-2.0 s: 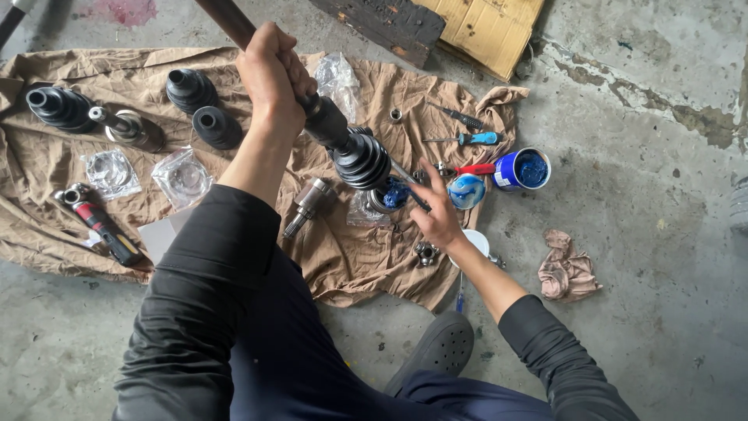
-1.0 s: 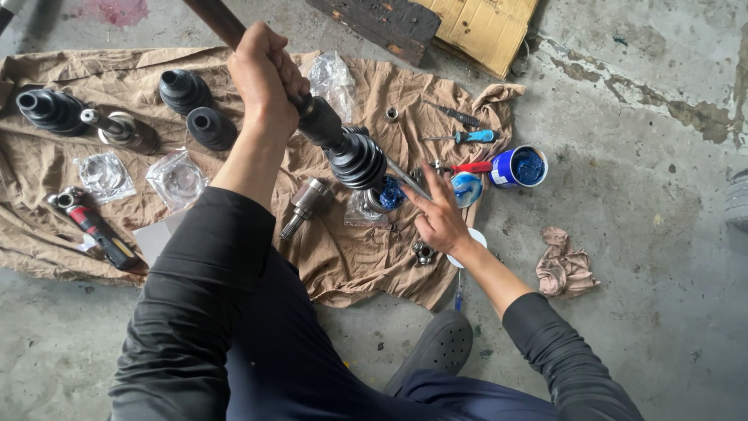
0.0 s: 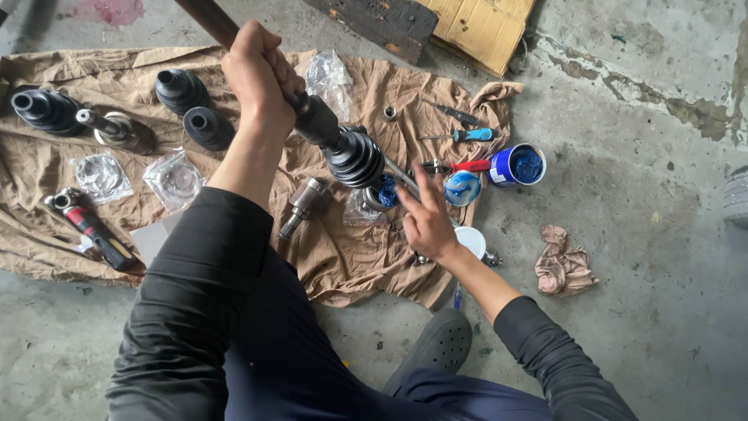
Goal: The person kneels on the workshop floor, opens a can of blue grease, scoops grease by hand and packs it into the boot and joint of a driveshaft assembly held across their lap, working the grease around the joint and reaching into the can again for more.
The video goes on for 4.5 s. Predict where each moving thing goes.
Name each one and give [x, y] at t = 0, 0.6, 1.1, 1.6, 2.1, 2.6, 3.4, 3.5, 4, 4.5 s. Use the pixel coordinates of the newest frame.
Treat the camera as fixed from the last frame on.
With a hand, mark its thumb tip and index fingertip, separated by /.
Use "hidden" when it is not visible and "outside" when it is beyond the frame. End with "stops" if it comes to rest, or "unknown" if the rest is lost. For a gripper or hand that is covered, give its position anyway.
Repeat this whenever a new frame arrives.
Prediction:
driveshaft with black rubber boot and greased joint: [316, 120] [313, 122] [317, 121] [315, 123] [318, 124] [309, 121] [343, 147] stops
left hand: [269, 33]/[267, 60] [264, 35]/[259, 60] [266, 34]/[264, 61] [269, 34]/[266, 57] [269, 32]/[265, 60] [259, 34]/[253, 57] [323, 93]/[301, 112] [321, 92]/[301, 112] [326, 75]/[299, 95] [337, 75]/[306, 89]
right hand: [410, 212]/[396, 188] [402, 221]/[399, 185] [407, 211]/[405, 182] [399, 214]/[393, 184] [412, 207]/[395, 191] [376, 221]/[390, 176] [379, 221]/[383, 176] [379, 222]/[386, 175] [384, 240]/[369, 216] [377, 240]/[361, 216]

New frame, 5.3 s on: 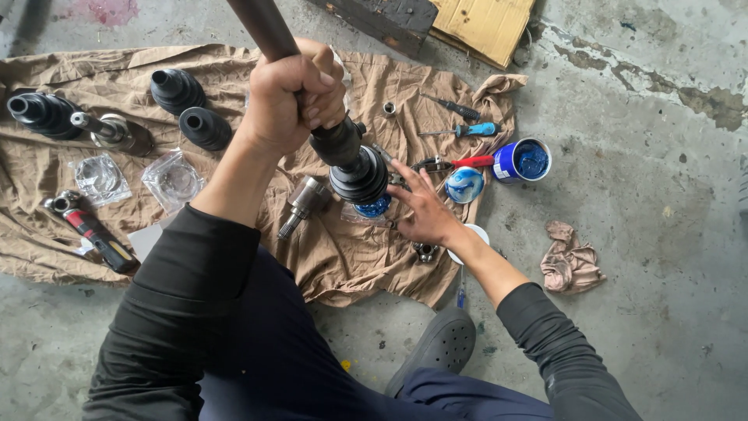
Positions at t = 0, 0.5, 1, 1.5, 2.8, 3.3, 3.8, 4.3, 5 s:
driveshaft with black rubber boot and greased joint: [335, 140] [334, 141] [332, 141] [335, 141] [360, 139] [356, 150] [349, 149] [336, 153] [334, 140]
left hand: [316, 79]/[297, 99] [312, 78]/[291, 97] [313, 79]/[292, 99] [316, 80]/[295, 97] [343, 62]/[348, 84] [352, 63]/[351, 82] [324, 56]/[317, 76] [296, 24]/[288, 67] [270, 2]/[275, 36]
right hand: [405, 221]/[380, 188] [409, 223]/[385, 191] [407, 207]/[385, 189] [405, 208]/[387, 196] [414, 214]/[404, 182] [371, 220]/[406, 173] [380, 221]/[416, 163] [367, 228]/[394, 162] [376, 246]/[402, 201]

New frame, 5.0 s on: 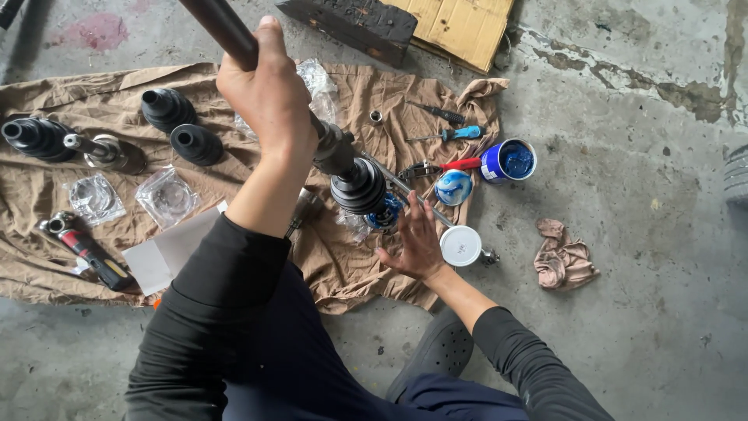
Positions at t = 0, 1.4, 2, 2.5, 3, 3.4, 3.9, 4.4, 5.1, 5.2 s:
driveshaft with black rubber boot and greased joint: [331, 150] [333, 144] [332, 142] [327, 141] [326, 140] [327, 141] [318, 140] [324, 144] [332, 141] [332, 140]
left hand: [265, 20]/[271, 52] [255, 16]/[258, 45] [241, 23]/[246, 50] [238, 20]/[242, 50] [241, 20]/[246, 46] [245, 24]/[249, 47] [237, 18]/[242, 42] [240, 27]/[240, 52] [245, 24]/[247, 53] [248, 25]/[248, 53]
right hand: [376, 252]/[400, 208] [446, 202]/[451, 179] [475, 200]/[480, 170] [466, 209]/[462, 186] [458, 199]/[456, 178] [461, 199]/[458, 183] [399, 243]/[399, 202] [501, 180]/[527, 156] [523, 181]/[521, 154] [523, 182]/[521, 157]

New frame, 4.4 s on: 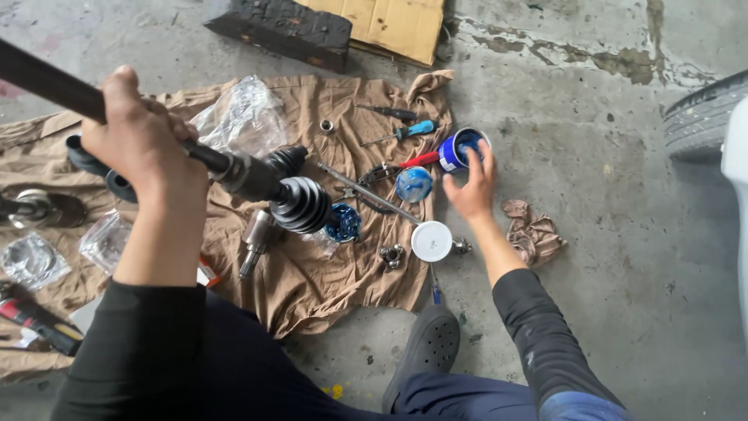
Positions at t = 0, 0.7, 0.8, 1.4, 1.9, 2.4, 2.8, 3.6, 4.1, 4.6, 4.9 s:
driveshaft with black rubber boot and greased joint: [250, 177] [258, 172] [258, 171] [250, 170] [246, 172] [246, 173] [248, 175] [247, 172] [246, 174] [240, 172] [236, 171]
left hand: [124, 72]/[131, 99] [131, 67]/[140, 97] [134, 68]/[141, 97] [126, 65]/[135, 90] [126, 69]/[137, 91] [127, 67]/[139, 92] [130, 70]/[142, 94] [125, 71]/[138, 91] [121, 72]/[132, 93] [112, 73]/[123, 94] [104, 72]/[119, 96]
right hand: [447, 175]/[467, 149] [470, 171]/[463, 145] [470, 172]/[464, 148] [388, 230]/[372, 207] [375, 235]/[361, 221] [373, 255]/[348, 234] [366, 264]/[349, 229] [366, 257]/[354, 224] [367, 241]/[352, 208] [356, 254]/[352, 210] [370, 255]/[358, 219]

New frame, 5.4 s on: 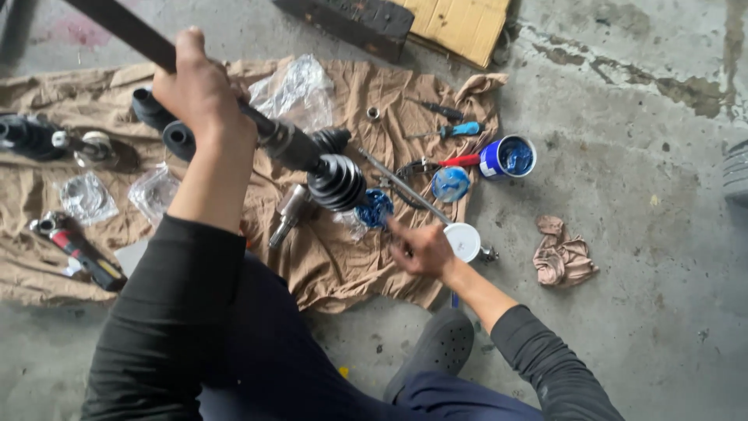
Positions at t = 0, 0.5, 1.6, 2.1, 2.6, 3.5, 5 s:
driveshaft with black rubber boot and greased joint: [290, 146] [289, 145] [332, 149] [351, 131] [464, 174] [537, 156] [624, 227]
dark wooden block: [345, 21] [345, 21] [345, 21] [345, 21] [345, 21] outside [350, 248]
left hand: [186, 31]/[194, 58] [189, 30]/[198, 53] [296, 26]/[294, 57] [389, 51]/[379, 74] [322, 45]/[298, 10] [372, 25]/outside [364, 274]/[352, 219]
right hand: [394, 247]/[387, 215] [388, 247]/[393, 207] [360, 185]/[417, 91] [358, 99]/[350, 84] [500, 115]/[532, 60] [613, 147]/[658, 96] outside

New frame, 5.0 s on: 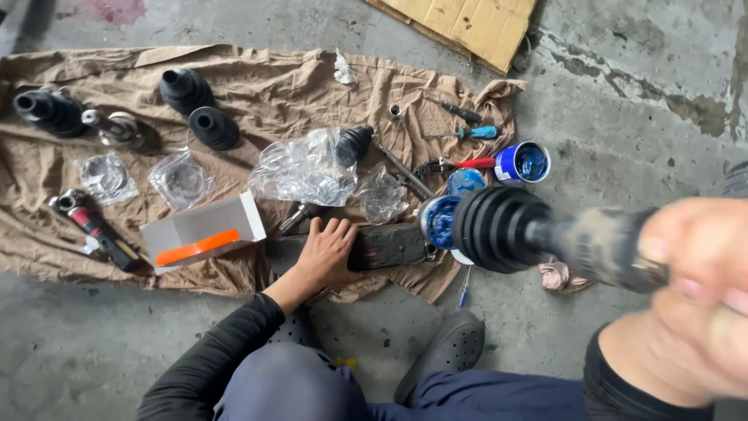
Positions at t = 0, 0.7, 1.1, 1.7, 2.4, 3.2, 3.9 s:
driveshaft with black rubber boot and greased joint: [608, 246] [415, 291] [460, 270] [454, 256] [491, 250] [475, 269] [551, 280]
dark wooden block: [351, 249] [298, 385] stops
left hand: [357, 281]/[351, 226] [349, 290]/[345, 250] [384, 268]/[369, 246] [379, 242]/[371, 228] [383, 235]/[369, 219] [370, 239]/[349, 222] [377, 276]/[367, 257]
right hand: outside/[740, 277] outside/[498, 294] [547, 315]/[557, 228] [487, 314]/[500, 238] [555, 336]/[639, 264] [526, 336]/[552, 261] [730, 296]/[668, 343]

